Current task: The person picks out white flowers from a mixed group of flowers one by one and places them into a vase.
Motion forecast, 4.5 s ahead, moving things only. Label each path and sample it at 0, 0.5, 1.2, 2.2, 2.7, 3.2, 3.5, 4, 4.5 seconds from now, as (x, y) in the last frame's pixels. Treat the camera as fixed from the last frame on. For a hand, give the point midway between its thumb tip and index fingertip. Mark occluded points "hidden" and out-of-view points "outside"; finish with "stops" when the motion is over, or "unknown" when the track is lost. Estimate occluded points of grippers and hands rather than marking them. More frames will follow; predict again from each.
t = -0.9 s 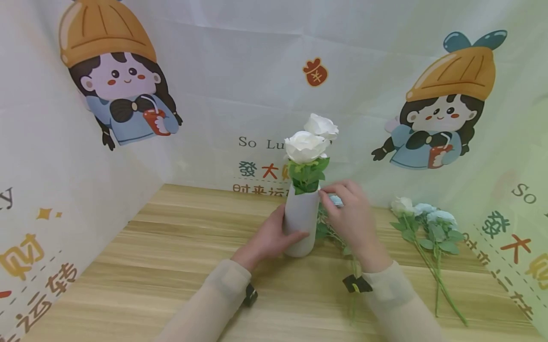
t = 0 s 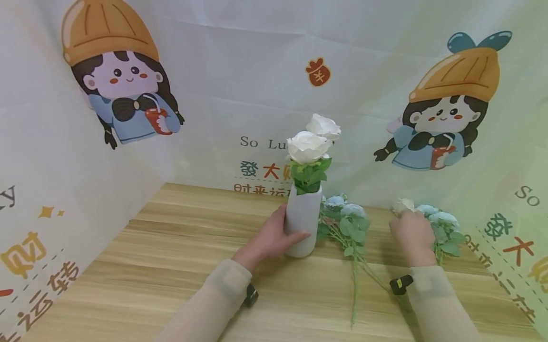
white rose with leafy stem: (408, 220) (408, 227) (397, 228) (390, 204) (385, 184) (384, 173) (385, 167) (385, 159) (374, 147)
right hand: (380, 217) (396, 235) (391, 235) (389, 219) (383, 195) (380, 188) (378, 184) (374, 175) (363, 169)

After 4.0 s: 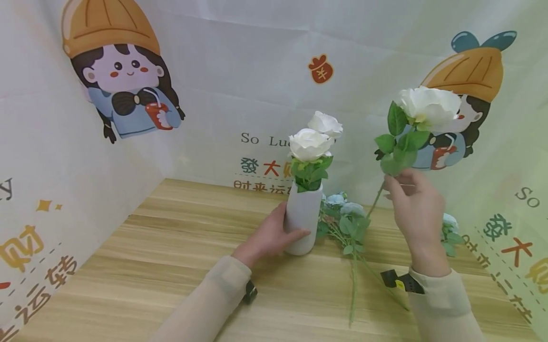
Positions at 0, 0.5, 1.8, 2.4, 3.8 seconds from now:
white rose with leafy stem: (401, 154) (393, 144) (451, 148) (425, 144) (337, 150)
right hand: (375, 174) (365, 168) (393, 161) (370, 162) (312, 177)

